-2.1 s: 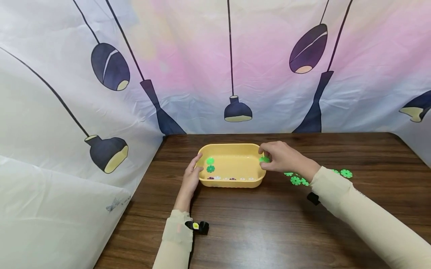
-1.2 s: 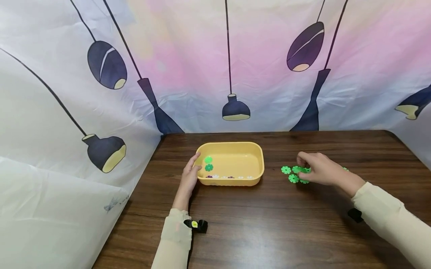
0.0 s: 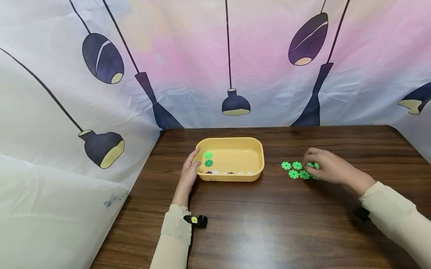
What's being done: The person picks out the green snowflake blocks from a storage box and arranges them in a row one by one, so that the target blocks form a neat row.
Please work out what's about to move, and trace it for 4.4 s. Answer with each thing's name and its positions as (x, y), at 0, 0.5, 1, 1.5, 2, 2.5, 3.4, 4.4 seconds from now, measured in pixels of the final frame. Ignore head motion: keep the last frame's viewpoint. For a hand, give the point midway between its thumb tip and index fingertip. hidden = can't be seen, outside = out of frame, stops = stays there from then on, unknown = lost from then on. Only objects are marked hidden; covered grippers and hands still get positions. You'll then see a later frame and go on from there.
dark green snowflake block: (209, 163) (209, 163) (209, 163) (213, 168) (213, 168) (216, 164) (219, 161) (248, 158)
right hand: (298, 170) (218, 162) (204, 166) (210, 172) (209, 171) (215, 166) (212, 165) (240, 161)

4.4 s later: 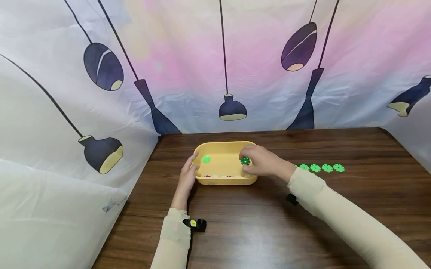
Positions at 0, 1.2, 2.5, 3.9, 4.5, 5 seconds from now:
dark green snowflake block: (245, 161) (295, 162) (324, 175) stops
light green snowflake block: (206, 159) (206, 159) (206, 159) (209, 159) (214, 163) (228, 160)
right hand: (237, 164) (286, 166) (315, 178) (209, 166) (210, 167) (223, 164)

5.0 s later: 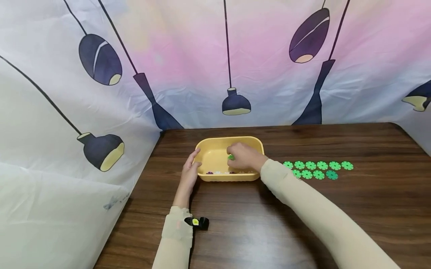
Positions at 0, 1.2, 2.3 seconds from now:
light green snowflake block: (232, 157) (291, 155) (346, 173)
right hand: (226, 161) (283, 158) (335, 177)

